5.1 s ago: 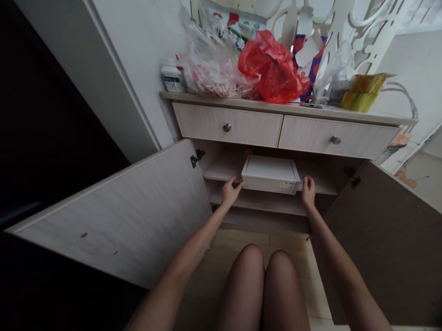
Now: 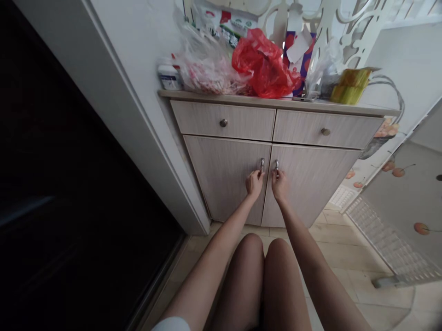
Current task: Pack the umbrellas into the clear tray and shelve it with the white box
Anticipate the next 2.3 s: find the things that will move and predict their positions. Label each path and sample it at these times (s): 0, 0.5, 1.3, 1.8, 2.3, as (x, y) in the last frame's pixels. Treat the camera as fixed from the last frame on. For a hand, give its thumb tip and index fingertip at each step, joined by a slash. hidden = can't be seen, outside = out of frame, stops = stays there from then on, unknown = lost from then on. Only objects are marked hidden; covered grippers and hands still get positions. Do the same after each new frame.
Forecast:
left hand: (263, 173)/(263, 174) (263, 171)/(263, 172) (262, 175)/(261, 171) (245, 187)/(247, 175) (258, 178)/(258, 172)
right hand: (274, 171)/(273, 173) (273, 168)/(272, 170) (272, 173)/(276, 172) (291, 191)/(294, 172) (278, 180)/(280, 171)

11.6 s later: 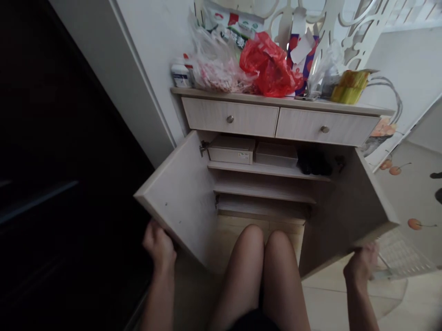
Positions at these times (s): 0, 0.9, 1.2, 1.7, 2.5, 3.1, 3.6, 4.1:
left wooden cabinet door: (181, 198) (233, 176) stops
right wooden cabinet door: (345, 213) (306, 184) (308, 180) (309, 178) (309, 179) stops
left hand: (157, 221)/(161, 214) (259, 179)/(259, 180) (263, 173)/(263, 174) (265, 168)/(265, 169) (266, 165)/(262, 165) (251, 148)/(256, 166) (260, 153)/(263, 170) (264, 167)/(265, 168)
right hand: (353, 239)/(346, 226) (280, 179)/(278, 180) (277, 172)/(276, 174) (275, 167)/(275, 169) (273, 166)/(278, 169) (295, 149)/(289, 165) unknown

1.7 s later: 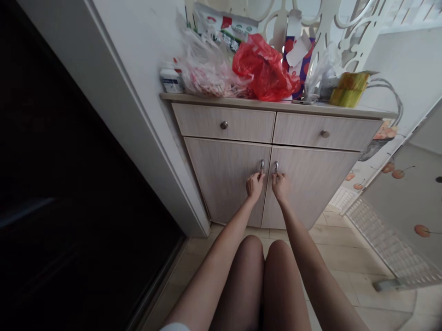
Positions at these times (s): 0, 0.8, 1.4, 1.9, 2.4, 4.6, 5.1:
left wooden cabinet door: (231, 180) (230, 181) (230, 181) (230, 181) (229, 184) (150, 212) (141, 206)
right wooden cabinet door: (310, 186) (311, 187) (311, 187) (311, 187) (310, 191) hidden (385, 228)
left hand: (263, 175)/(263, 177) (264, 173)/(260, 172) (247, 156)/(254, 174) (258, 160)/(261, 178) (262, 175)/(263, 176) (84, 229)/(88, 234) (247, 173)/(247, 170)
right hand: (274, 175)/(274, 176) (272, 173)/(277, 176) (295, 157)/(288, 173) unknown

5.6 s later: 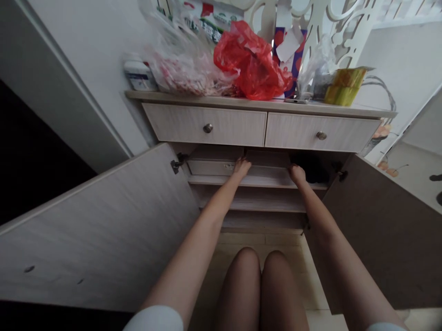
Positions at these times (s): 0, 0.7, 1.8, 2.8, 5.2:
clear plastic tray: (268, 165) (269, 225) (262, 251) (264, 255) (260, 252)
dark patterned folded umbrella: (302, 168) (302, 168) (301, 169) (263, 242) (260, 255)
navy folded umbrella: (312, 169) (312, 169) (312, 169) (312, 169) (260, 245)
left hand: (248, 166)/(251, 168) (229, 237)/(237, 234) (229, 263)/(234, 256) (230, 264)/(233, 251) (228, 263)/(232, 250)
right hand: (290, 170)/(289, 170) (307, 242)/(303, 244) (301, 180)/(303, 175) (284, 247)/(281, 238) (292, 252)/(285, 249)

